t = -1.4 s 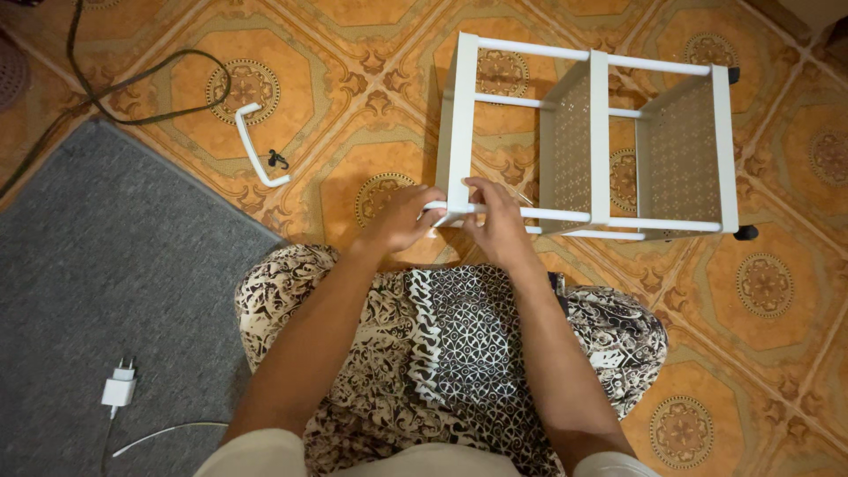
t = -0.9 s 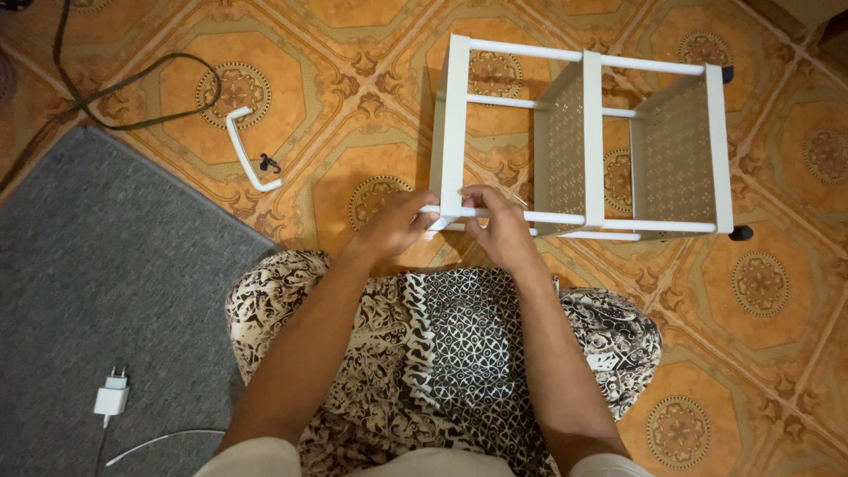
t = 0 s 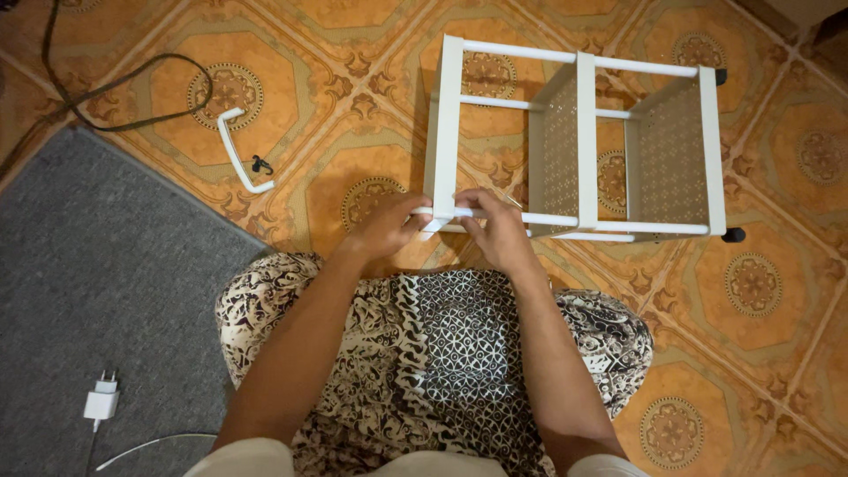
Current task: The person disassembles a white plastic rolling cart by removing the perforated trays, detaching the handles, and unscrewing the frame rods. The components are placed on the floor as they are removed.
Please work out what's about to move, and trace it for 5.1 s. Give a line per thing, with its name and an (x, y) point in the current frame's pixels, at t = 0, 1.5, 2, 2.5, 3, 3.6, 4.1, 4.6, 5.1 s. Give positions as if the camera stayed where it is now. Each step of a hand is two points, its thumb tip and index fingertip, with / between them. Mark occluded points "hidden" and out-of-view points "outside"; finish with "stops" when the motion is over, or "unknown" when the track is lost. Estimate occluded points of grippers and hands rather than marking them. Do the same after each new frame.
white plastic rolling cart frame: (580, 146) (582, 143) (589, 134) (580, 133) (598, 164) (590, 152) (590, 164) stops
white U-shaped cart handle: (421, 220) (425, 213) (409, 185) (396, 166) (395, 141) (387, 139) (389, 136) (390, 135) (392, 151)
white perforated tray: (444, 130) (448, 126) (445, 121) (432, 135) (437, 149) (429, 156) stops
left hand: (430, 218)/(432, 206) (426, 211)/(434, 200) (433, 225)/(422, 218) (431, 213)/(415, 207) (423, 196)/(390, 157) (419, 191)/(408, 171) (398, 177)/(397, 184) (396, 174)/(397, 184) (395, 176)/(404, 196)
right hand: (461, 221)/(458, 201) (439, 217)/(433, 193) (451, 185)/(455, 149) (434, 212)/(451, 202) (429, 210)/(451, 202) (434, 192)/(449, 189) (426, 191)/(450, 196) stops

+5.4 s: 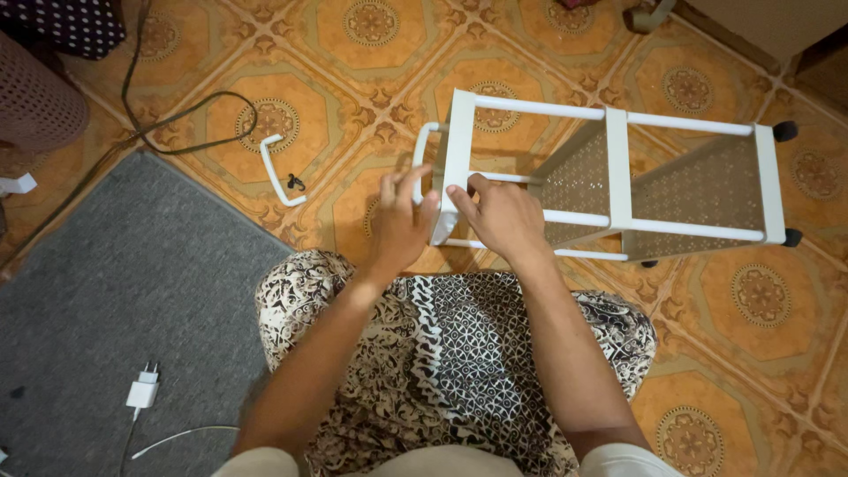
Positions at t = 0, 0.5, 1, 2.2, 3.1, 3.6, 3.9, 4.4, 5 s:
white U-shaped cart handle: (419, 156) (422, 203) (414, 169) (277, 146) (296, 157) (288, 155) stops
left hand: (433, 194)/(424, 175) (432, 209)/(430, 203) (429, 214)/(431, 198) (282, 185)/(271, 171) (293, 195)/(263, 172) (314, 171)/(303, 153) (385, 183)/(386, 154) (450, 192)/(446, 202) (439, 187)/(444, 192)
right hand: (450, 191)/(471, 199) (450, 193)/(472, 201) (450, 193)/(471, 200) (295, 194)/(288, 185) (310, 182)/(300, 168) (330, 160)/(334, 114) (385, 161)/(390, 119) (469, 212)/(465, 199) (460, 211)/(460, 197)

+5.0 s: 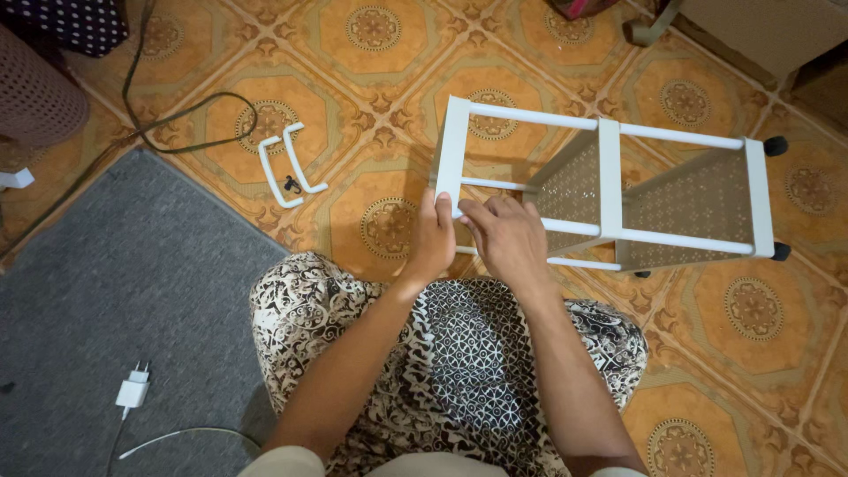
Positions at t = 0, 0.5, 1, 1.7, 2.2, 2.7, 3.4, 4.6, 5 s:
white plastic rolling cart frame: (600, 186) (600, 184) (599, 187) (602, 188) (606, 184) (600, 174) (584, 164) (565, 179) (564, 179)
left hand: (443, 195)/(448, 200) (442, 188)/(448, 197) (440, 186)/(451, 191) (438, 182)/(444, 191) (447, 225)/(442, 221) (442, 186)/(444, 183) (447, 217)/(435, 193) (441, 217)/(439, 211) (437, 217)/(440, 218)
right hand: (463, 219)/(463, 206) (461, 221)/(463, 208) (457, 224)/(460, 212) (459, 223)/(458, 208) (458, 216)/(463, 198) (463, 240)/(467, 223) (451, 250)/(453, 241) (450, 225)/(454, 217) (449, 225)/(451, 216)

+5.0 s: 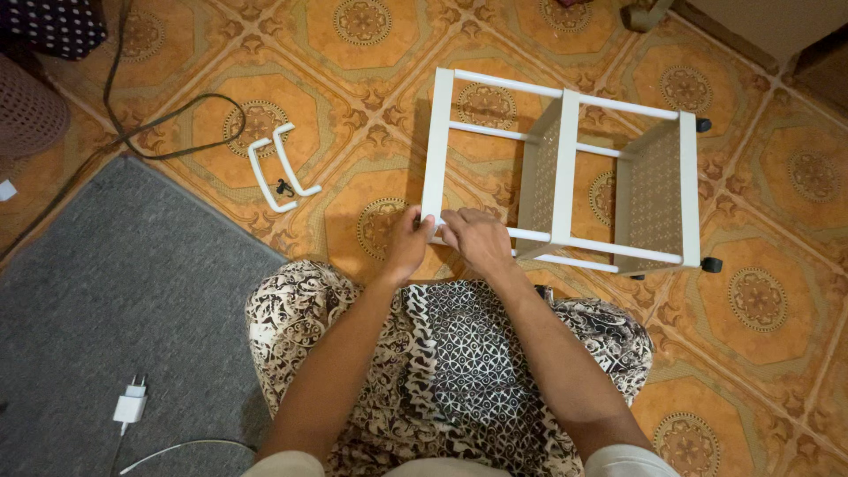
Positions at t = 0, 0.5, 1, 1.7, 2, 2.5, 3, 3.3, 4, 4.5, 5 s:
white plastic rolling cart frame: (559, 174) (564, 174) (566, 170) (578, 172) (584, 178) (580, 185) (582, 190) (589, 191) (587, 186) (604, 183) (584, 160)
white perforated tray: (436, 150) (437, 149) (426, 149) (426, 151) (427, 154) (427, 154) (429, 155) (422, 153) (420, 149) (430, 141) (422, 129)
left hand: (430, 218)/(433, 219) (434, 221)/(427, 215) (423, 211)/(420, 225) (424, 208)/(421, 215) (427, 204)/(429, 208) (428, 180)/(427, 189) (427, 196)/(432, 200) (418, 195)/(424, 197) (428, 217)/(428, 217) (439, 185)/(429, 188) (433, 185)/(427, 185)
right hand: (442, 227)/(445, 216) (445, 225)/(445, 214) (450, 222)/(453, 215) (434, 236)/(436, 223) (438, 231)/(440, 215) (443, 220)/(442, 203) (439, 222)/(441, 206) (437, 223)/(436, 208) (454, 217)/(465, 194) (540, 229)/(583, 224) (535, 217)/(560, 207)

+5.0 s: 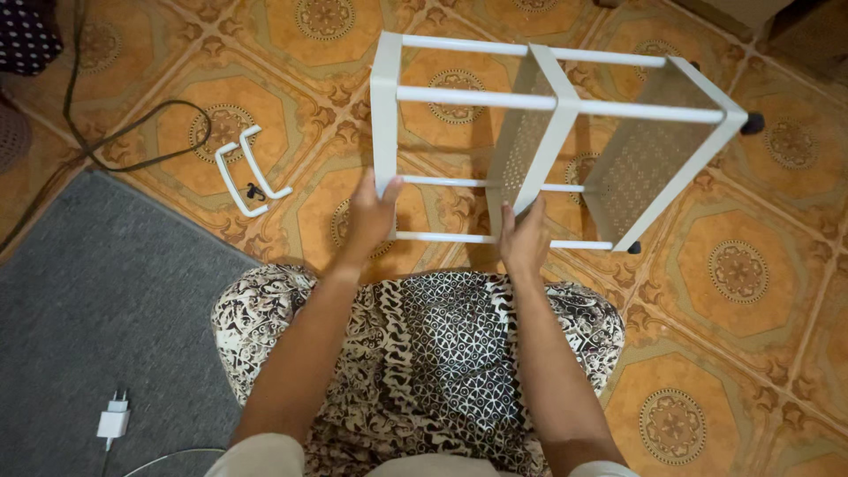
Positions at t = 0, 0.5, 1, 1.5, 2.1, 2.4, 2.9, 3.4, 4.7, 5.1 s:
white plastic rolling cart frame: (550, 143) (535, 136) (526, 155) (526, 149) (529, 150) (531, 151) (529, 150) (525, 149) (543, 151) (543, 151)
white perforated tray: (384, 122) (392, 124) (397, 140) (394, 133) (394, 134) (398, 137) (399, 134) (393, 136) (322, 118) (219, 132)
left hand: (399, 179)/(395, 180) (397, 195)/(387, 188) (394, 192)/(396, 196) (393, 197)/(395, 205) (390, 195)/(394, 203) (414, 214)/(394, 204) (409, 210)/(393, 200) (405, 206)/(394, 196) (288, 181)/(235, 151) (191, 211)/(170, 184)
right hand: (507, 204)/(532, 192) (516, 172)/(539, 152) (507, 176)/(526, 153) (411, 216)/(410, 201) (407, 216)/(407, 202) (419, 214)/(419, 193) (508, 221)/(540, 221) (507, 218)/(533, 213) (390, 188)/(395, 150) (306, 182)/(295, 150)

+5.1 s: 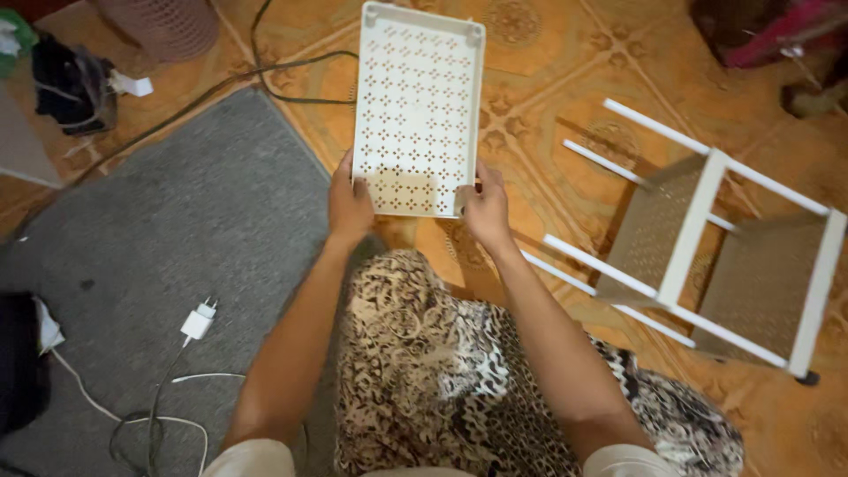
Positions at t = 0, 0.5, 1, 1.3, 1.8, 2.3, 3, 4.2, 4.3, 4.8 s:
white plastic rolling cart frame: (692, 238) (692, 238) (692, 238) (692, 238) (692, 238) (692, 238) (690, 233) (658, 226) stops
white perforated tray: (417, 113) (348, 136) (346, 140) (341, 140) (342, 148) stops
left hand: (359, 174)/(353, 143) (324, 196)/(304, 175) (337, 198)/(306, 179) (342, 202)/(311, 179) (384, 193)/(363, 158) (564, 243)/(568, 203) (626, 296)/(631, 286) (598, 278)/(592, 278) (598, 278)/(594, 278) (554, 266)/(561, 257)
right hand: (467, 187)/(472, 153) (404, 184)/(403, 158) (395, 190)/(402, 160) (386, 200)/(388, 166) (411, 191)/(418, 151) (560, 242)/(590, 202) (680, 310)/(696, 286) (622, 302)/(654, 276) (621, 302)/(653, 275) (608, 291)/(626, 285)

